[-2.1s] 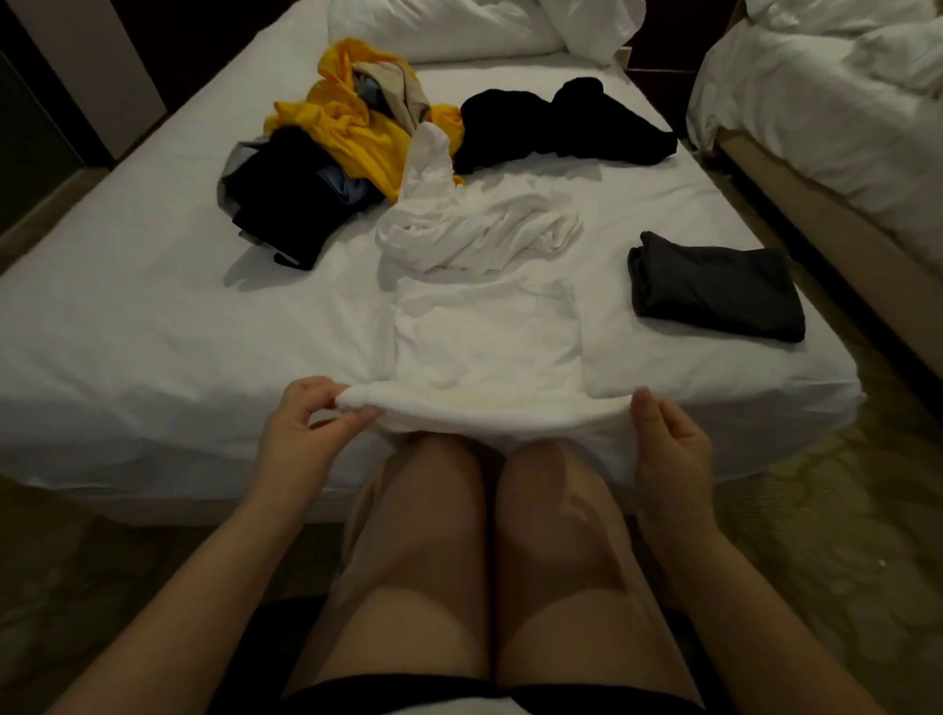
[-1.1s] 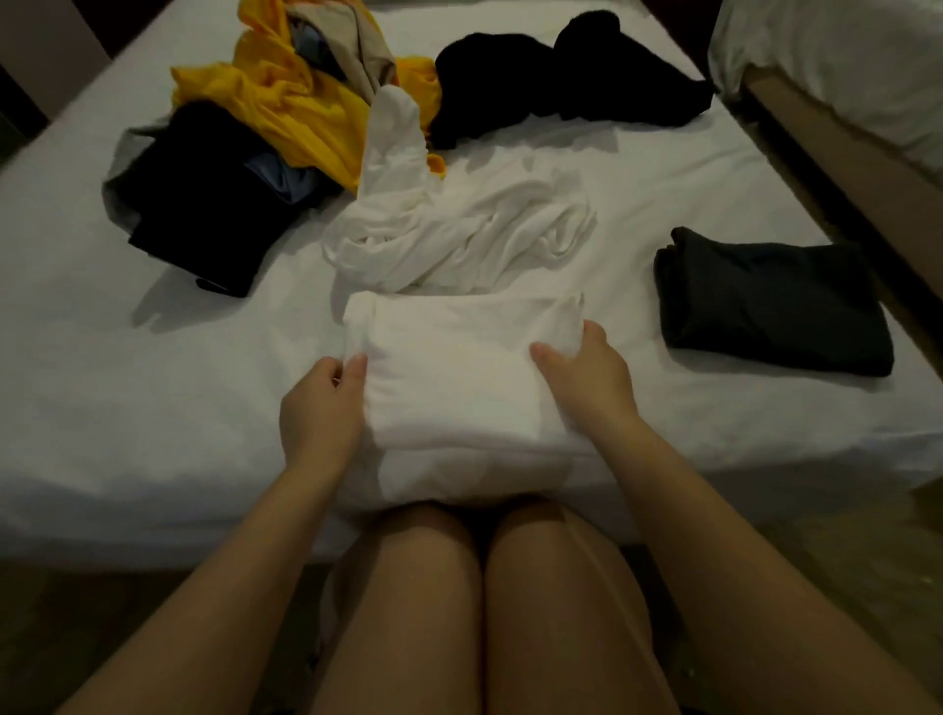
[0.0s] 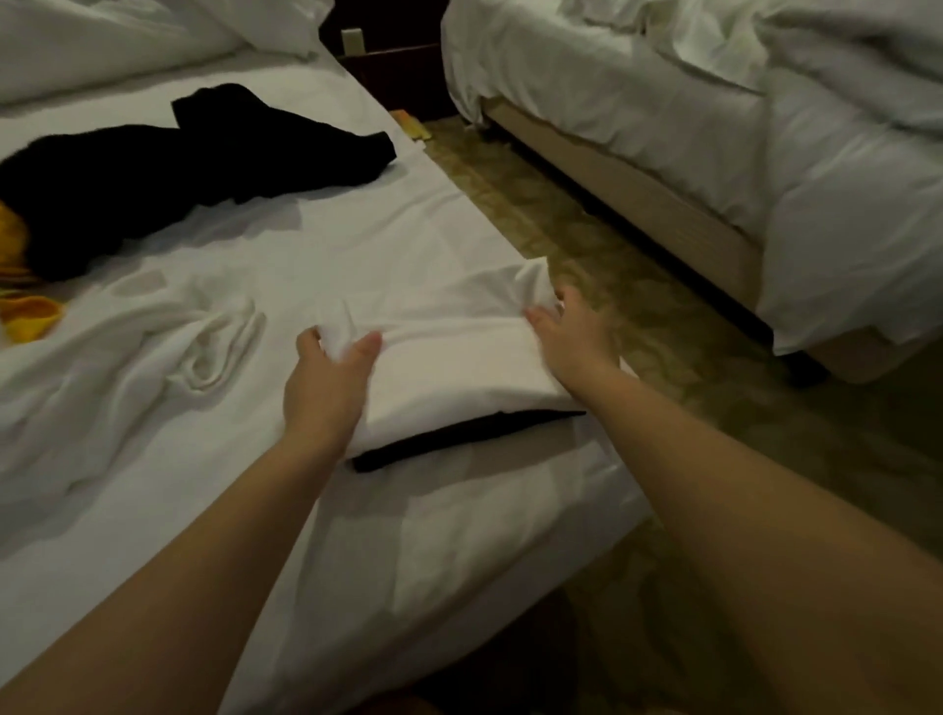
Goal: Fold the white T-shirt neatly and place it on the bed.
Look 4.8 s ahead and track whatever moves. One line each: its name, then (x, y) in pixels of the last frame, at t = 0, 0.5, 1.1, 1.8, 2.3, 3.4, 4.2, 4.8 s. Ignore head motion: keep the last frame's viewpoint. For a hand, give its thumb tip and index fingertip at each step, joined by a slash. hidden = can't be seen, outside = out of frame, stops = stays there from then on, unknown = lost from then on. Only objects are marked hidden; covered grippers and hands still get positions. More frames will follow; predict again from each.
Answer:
plain white folded T-shirt: (449, 361) (482, 336) stops
white T-shirt with black chest logo: (111, 369) (111, 369) (49, 401) outside outside hidden (327, 489) (70, 639)
left hand: (369, 326)/(321, 325) (147, 317)/(115, 292) outside outside outside unknown
right hand: (531, 302)/(547, 293) (346, 272)/(363, 217) (111, 385)/(111, 366) (14, 84)/(45, 106) outside unknown

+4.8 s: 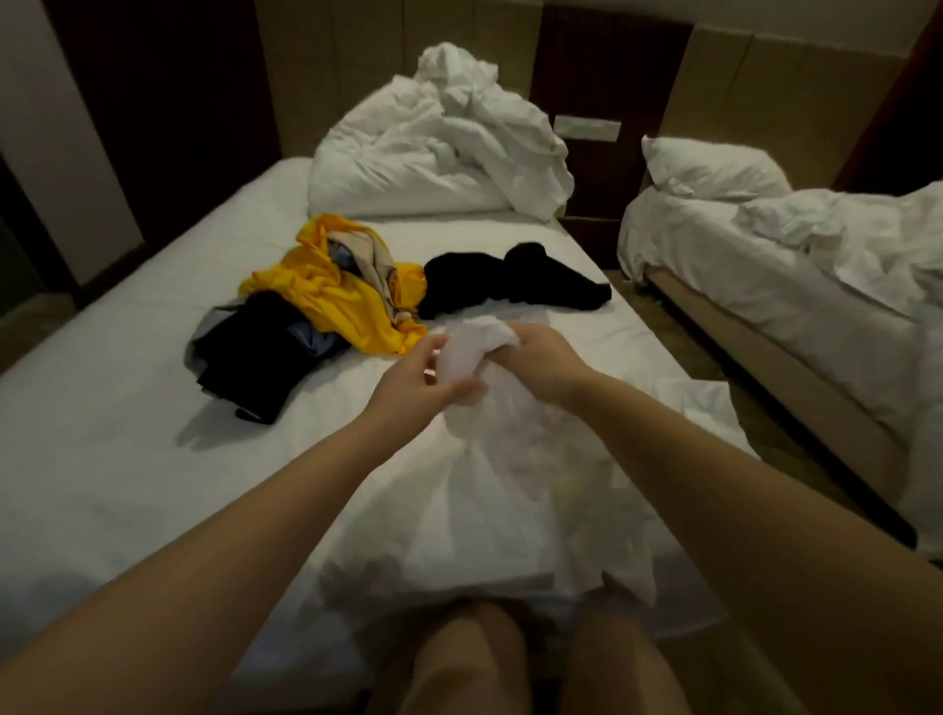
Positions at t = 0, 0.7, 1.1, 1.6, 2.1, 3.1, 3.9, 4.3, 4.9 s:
white T-shirt with black chest logo: (516, 464) (363, 490) (175, 618) (486, 492) (733, 452) hidden hidden hidden hidden
left hand: (483, 374)/(465, 345) (319, 334)/(321, 311) (159, 170)/(164, 135) unknown
right hand: (479, 342)/(478, 346) (356, 297)/(362, 252) (219, 193)/(110, 218) unknown

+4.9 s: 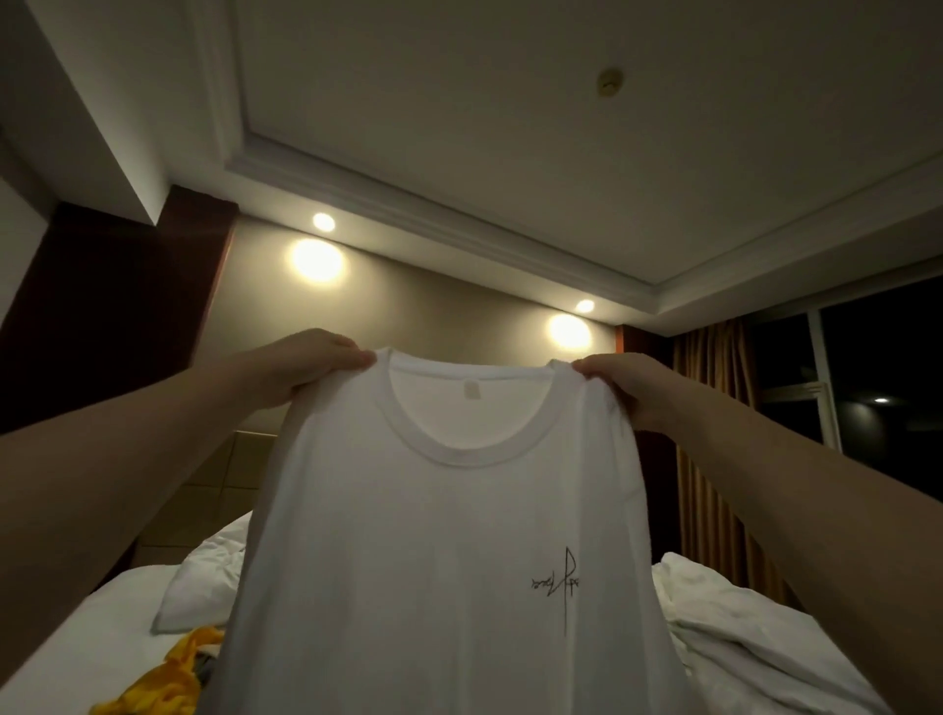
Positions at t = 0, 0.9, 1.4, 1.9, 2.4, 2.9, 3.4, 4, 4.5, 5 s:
white T-shirt with black chest logo: (457, 560) (415, 545) (393, 545) (370, 531) (401, 513) (431, 534) (455, 539) (485, 553) (493, 599) (487, 639)
left hand: (375, 354)/(368, 377) (429, 328)/(429, 341) (419, 352)/(418, 363) (402, 351)/(421, 354) (400, 359)/(421, 353) (412, 382)/(415, 388) (436, 440)/(406, 456) (427, 441)/(417, 466) (401, 483)/(397, 508) (375, 460)/(366, 494)
right hand: (570, 372)/(573, 381) (435, 335)/(425, 348) (421, 347)/(415, 352) (407, 323)/(422, 317) (420, 340)/(436, 340) (456, 328)/(452, 322) (483, 310)/(475, 311) (520, 321)/(513, 321) (522, 360)/(520, 359) (530, 378)/(524, 376)

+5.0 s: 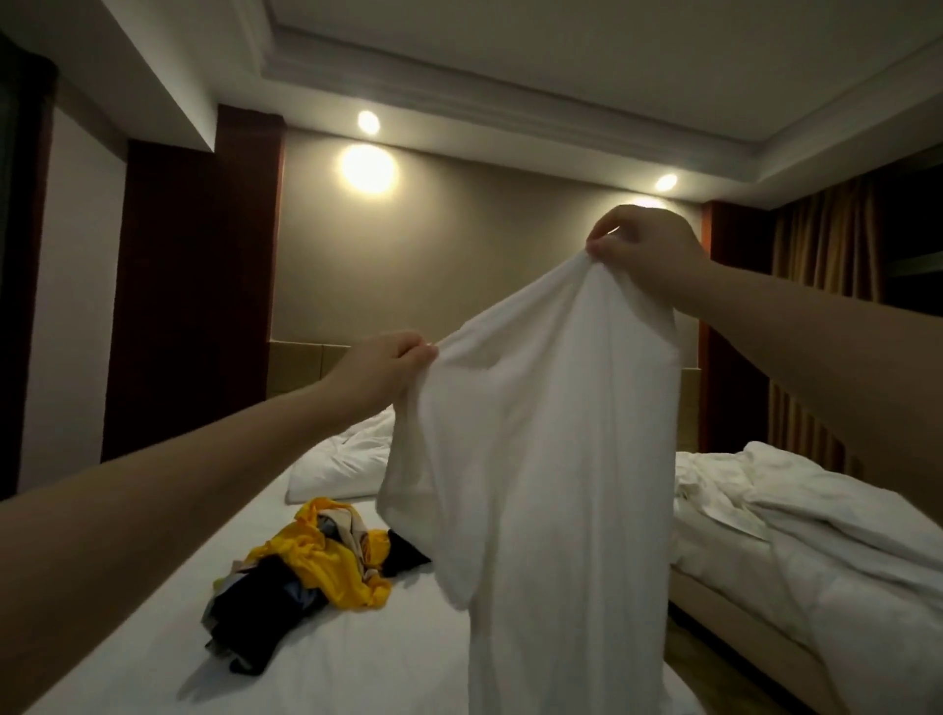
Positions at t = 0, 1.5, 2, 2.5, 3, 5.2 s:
white T-shirt with black chest logo: (553, 494) (542, 526) (502, 541) (463, 532) (432, 367) hidden
left hand: (430, 335)/(426, 368) (384, 394)/(385, 402) (364, 396)/(356, 402) (346, 465)/(341, 459) (356, 276)/(349, 276) unknown
right hand: (592, 236)/(585, 236) (630, 312)/(620, 305) (585, 337)/(580, 336) (508, 396)/(507, 399) (512, 257)/(510, 254) unknown

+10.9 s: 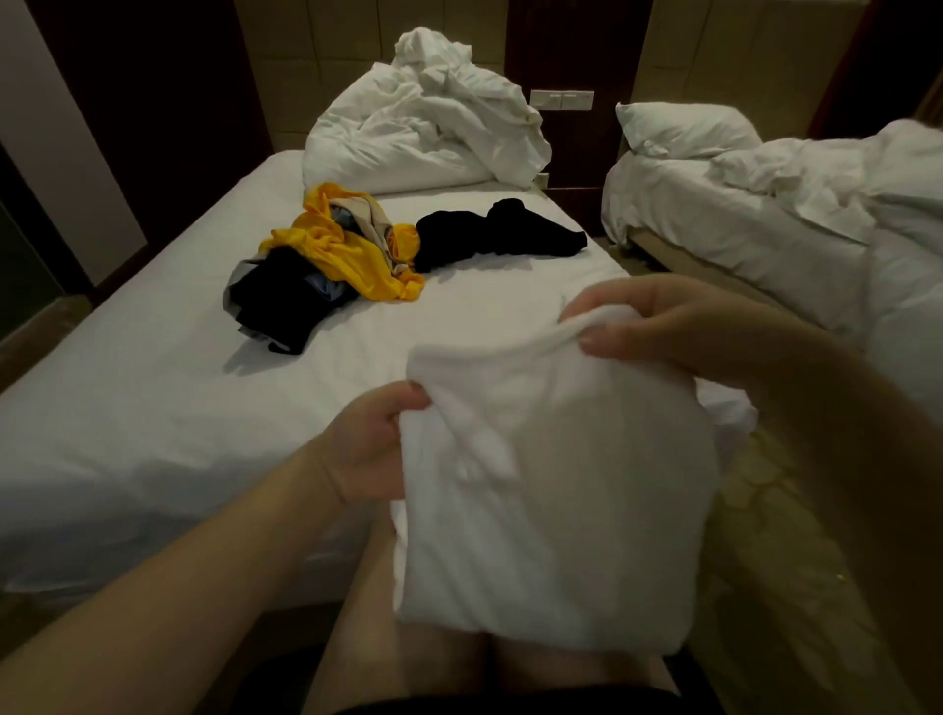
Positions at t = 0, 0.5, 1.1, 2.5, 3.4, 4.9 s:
white T-shirt with black chest logo: (553, 486) (491, 462) (497, 465) (520, 409) (518, 237) (462, 400)
left hand: (441, 387)/(489, 383) (435, 398)/(452, 403) (460, 424)/(450, 428) (448, 392)/(456, 376) (456, 37)/(459, 55) (423, 417)/(394, 384)
right hand: (579, 359)/(565, 349) (529, 390)/(551, 380) (562, 475)/(557, 482) (609, 366)/(606, 383) (583, 5)/outside (533, 437)/(537, 414)

